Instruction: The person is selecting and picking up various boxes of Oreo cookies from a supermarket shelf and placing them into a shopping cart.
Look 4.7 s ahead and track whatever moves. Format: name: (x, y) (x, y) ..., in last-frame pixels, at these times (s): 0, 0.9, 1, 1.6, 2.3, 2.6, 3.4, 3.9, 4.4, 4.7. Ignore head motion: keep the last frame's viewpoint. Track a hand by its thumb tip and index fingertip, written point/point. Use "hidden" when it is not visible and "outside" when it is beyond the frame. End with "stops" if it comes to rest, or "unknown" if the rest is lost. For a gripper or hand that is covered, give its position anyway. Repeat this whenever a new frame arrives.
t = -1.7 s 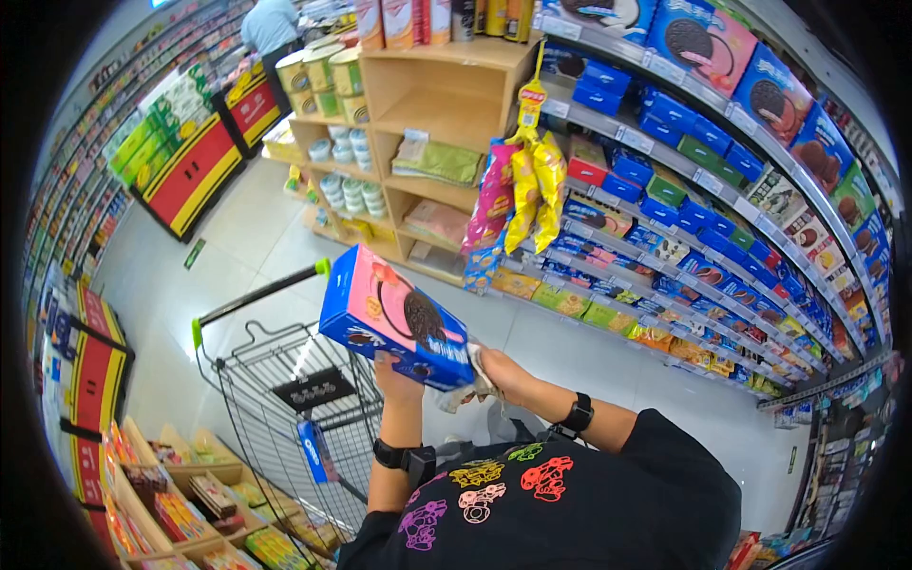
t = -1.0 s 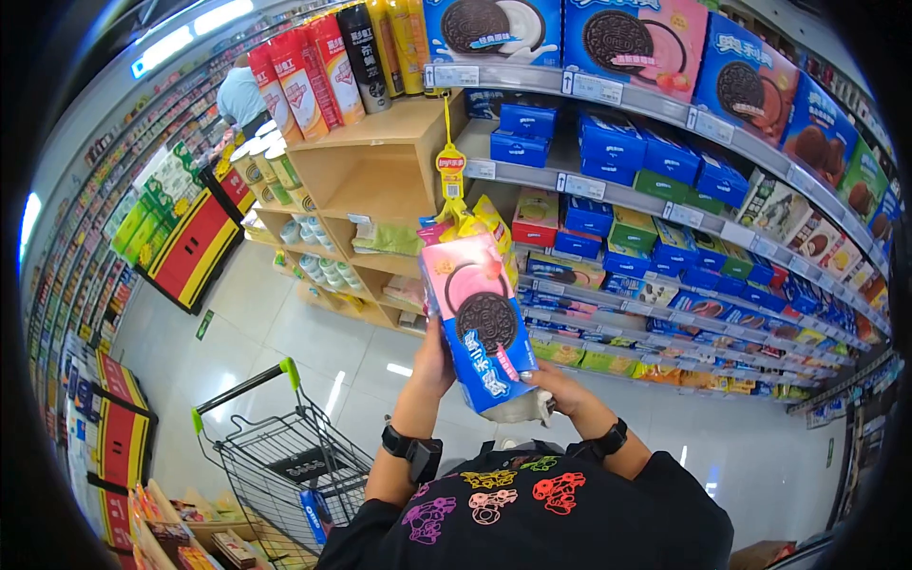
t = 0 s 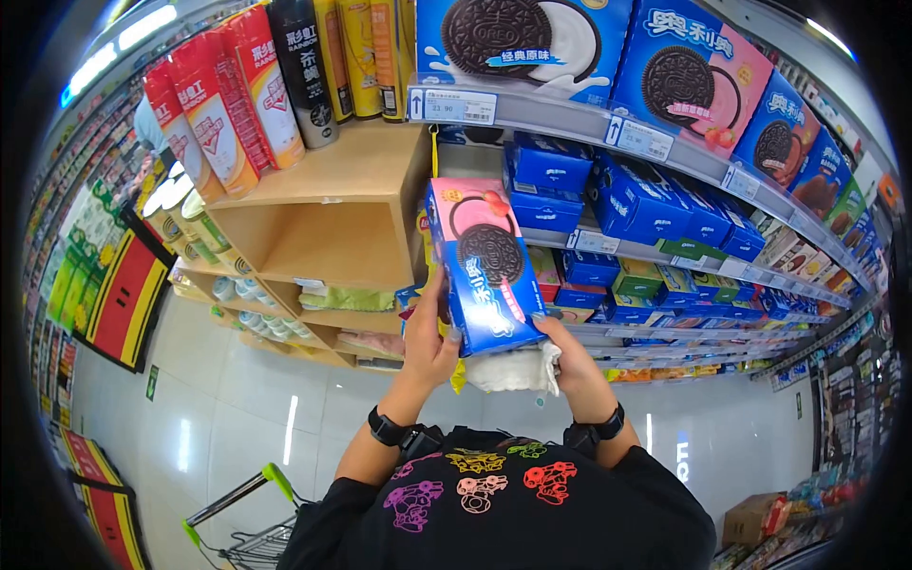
pink and blue Oreo box: (484, 265) (483, 200) stops
white cloth: (513, 369) (486, 280) (485, 268) (468, 371) (391, 530) outside outside outside outside outside
left hand: (456, 325)/(437, 268) (453, 238)/(434, 197) (451, 229)/(434, 191) (442, 362)/(447, 352) (361, 550)/(366, 538) outside outside outside outside outside
right hand: (533, 316)/(510, 316) (526, 235)/(489, 229) (522, 226)/(485, 220) (466, 362)/(450, 347) (407, 522)/(389, 514) outside outside outside outside outside/(326, 566)

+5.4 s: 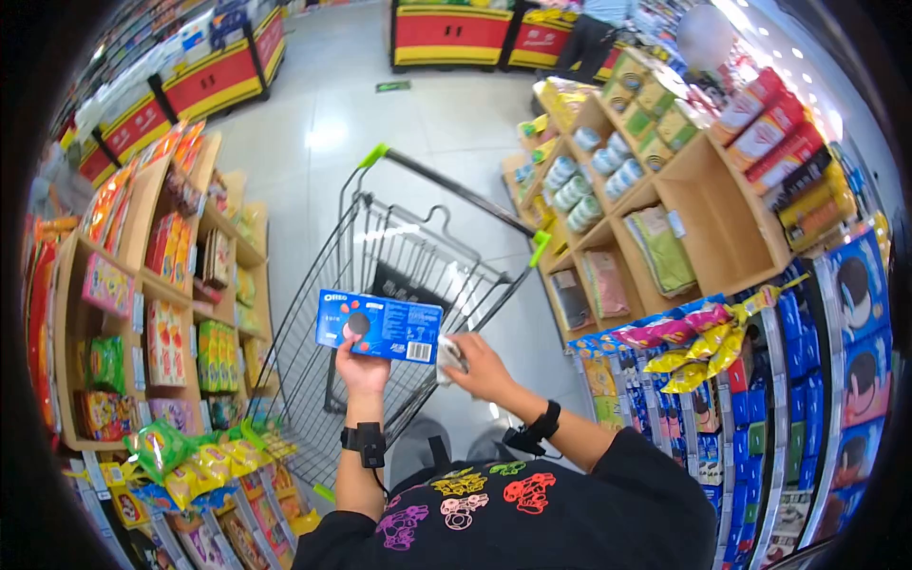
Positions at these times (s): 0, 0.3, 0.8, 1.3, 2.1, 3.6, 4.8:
blue strawberry Oreo box: (379, 326) (477, 346) (657, 441) (691, 430) (707, 414) (634, 396) (643, 435)
white cloth: (450, 358) (585, 382) (718, 481) (724, 483) (741, 450) (665, 424) (691, 394)
left hand: (350, 339)/(361, 318) (448, 354)/(470, 332) (677, 416)/(686, 420) (711, 436)/(709, 421) (713, 426)/(725, 392) (664, 366)/(665, 377) (699, 389)/(702, 381)
right hand: (450, 368)/(452, 341) (591, 395)/(593, 373) (716, 486)/(736, 467) (714, 488)/(740, 475) (735, 462)/(748, 447) (661, 428)/(673, 412) (669, 451)/(672, 437)

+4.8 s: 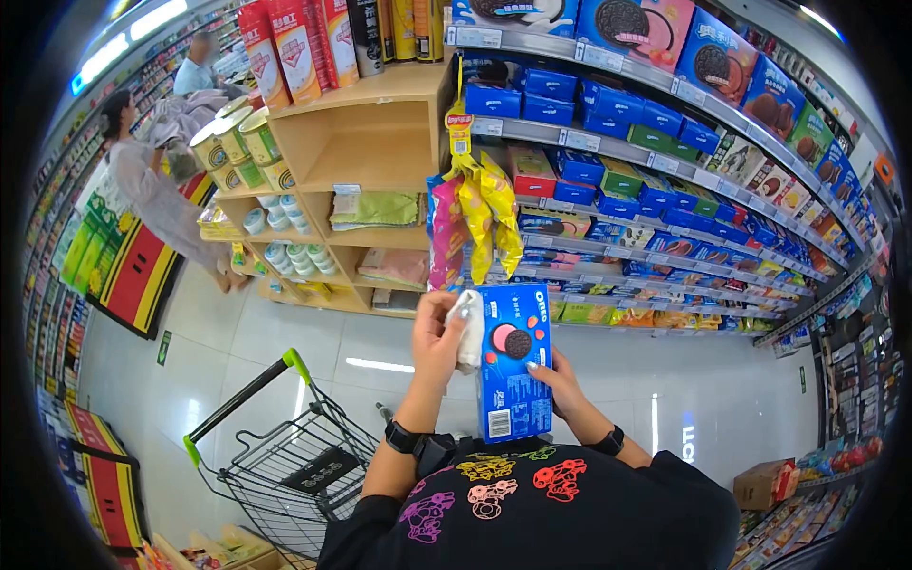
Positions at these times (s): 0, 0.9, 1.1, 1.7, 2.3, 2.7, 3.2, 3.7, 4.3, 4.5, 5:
blue strawberry Oreo box: (513, 361) (518, 251) (502, 241) (493, 105) (495, 82) (503, 81) (491, 85) stops
white cloth: (466, 326) (457, 345) (469, 325) (441, 157) (479, 118) (485, 115) (441, 133) (356, 355) (349, 501) (336, 510) (338, 494)
left hand: (465, 313)/(460, 304) (417, 291)/(457, 292) (431, 266)/(465, 267) (461, 166)/(451, 109) (476, 99)/(465, 70) (483, 92)/(470, 70) (445, 126)/(446, 103) (329, 346)/(322, 345) (366, 521)/(353, 521) (365, 516)/(331, 538) (364, 485)/(334, 507)
right hand: (532, 362)/(527, 338) (506, 283)/(534, 249) (487, 276)/(511, 236) (521, 99)/(531, 84) (523, 90)/(532, 71) (527, 90)/(532, 78) (481, 143)/(492, 110) (359, 337)/(358, 339) (328, 482)/(314, 480) (322, 496)/(307, 494) (318, 492)/(308, 494)

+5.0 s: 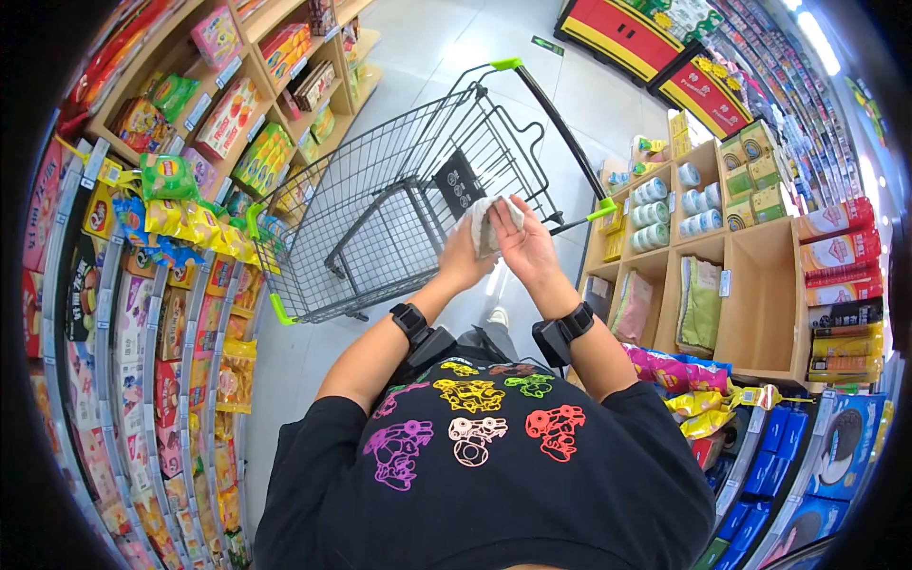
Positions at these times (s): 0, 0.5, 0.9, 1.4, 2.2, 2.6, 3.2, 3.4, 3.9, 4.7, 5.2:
white cloth: (492, 225) (491, 237) (482, 242) (491, 259) stops
blue and brown chocolate Oreo box: outside outside outside outside outside outside outside outside outside (334, 311) (329, 262)
left hand: (493, 256)/(469, 214) (445, 240)/(446, 236) (452, 273)/(457, 258) (503, 310)/(503, 301) (691, 559)/(694, 553) outside outside outside outside/(629, 552) (287, 317)/(296, 286) (314, 260)/(314, 274)
right hand: (519, 212)/(514, 198) (528, 210)/(523, 206) (521, 254)/(517, 248) (528, 344)/(525, 337) outside outside outside outside outside (338, 305)/(339, 296) (328, 244)/(330, 252)

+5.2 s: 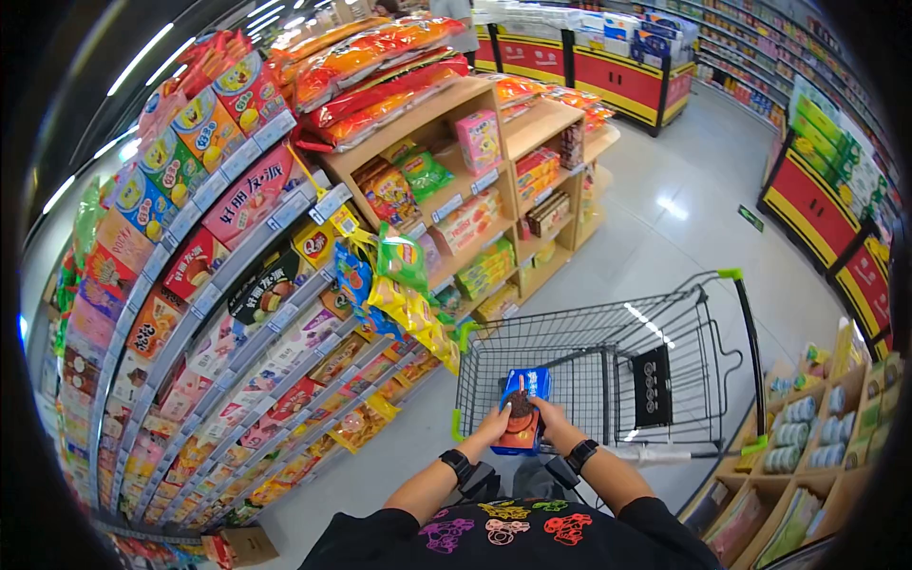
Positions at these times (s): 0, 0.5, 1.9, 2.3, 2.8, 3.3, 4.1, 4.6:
blue and brown chocolate Oreo box: (522, 410) (515, 423) (498, 410) (640, 538) stops
shopping cart with green corners: (598, 382) (598, 382) (598, 382) (601, 388) (623, 416) (662, 451) (692, 498) (691, 493)
left hand: (510, 403)/(502, 409) (505, 411)/(509, 415) (499, 426)/(494, 425) (501, 450)/(496, 448) (500, 520)/(503, 501) (547, 565)/(558, 549) outside unknown
right hand: (531, 399)/(527, 403) (520, 404)/(513, 399) (487, 443)/(489, 442) (497, 460)/(502, 458) (545, 509)/(551, 507) outside/(594, 569) unknown

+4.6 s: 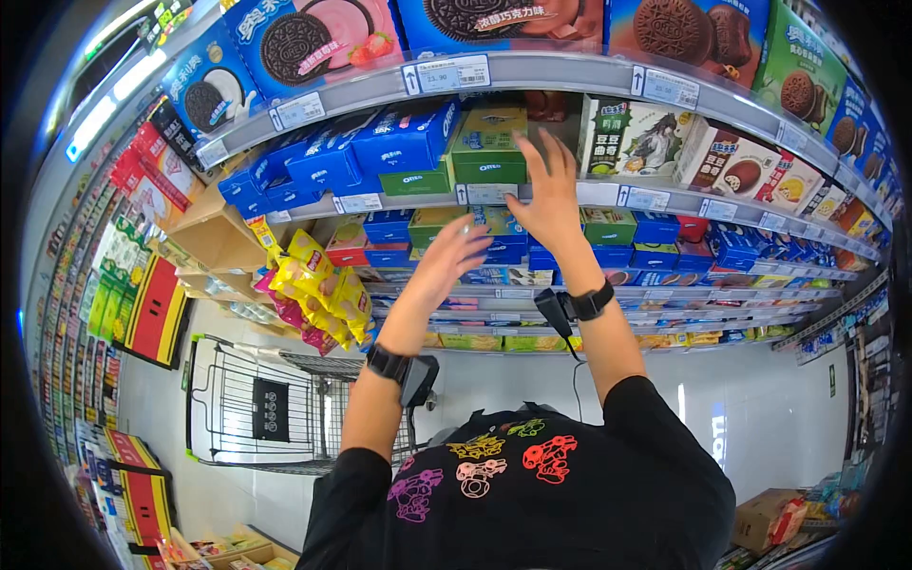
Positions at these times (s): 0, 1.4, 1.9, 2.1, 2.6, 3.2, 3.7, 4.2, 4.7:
green and yellow Oreo box: (490, 145) (410, 388) (334, 442) (314, 411) (378, 416) (381, 416) (376, 413) (381, 412) (387, 412)
left hand: (460, 230)/(470, 220) (370, 381)/(397, 373) (300, 448)/(319, 434) (292, 426)/(311, 417) (360, 414)/(370, 425) (369, 428)/(375, 433) (370, 432)/(380, 433) (361, 430)/(370, 430) (360, 418)/(365, 420)
right hand: (515, 192)/(523, 139) (427, 390)/(404, 359) (339, 435)/(320, 420) (321, 421)/(321, 406) (376, 410)/(380, 415) (376, 410)/(382, 416) (369, 412)/(378, 418) (381, 411)/(396, 420) (340, 411)/(344, 404)

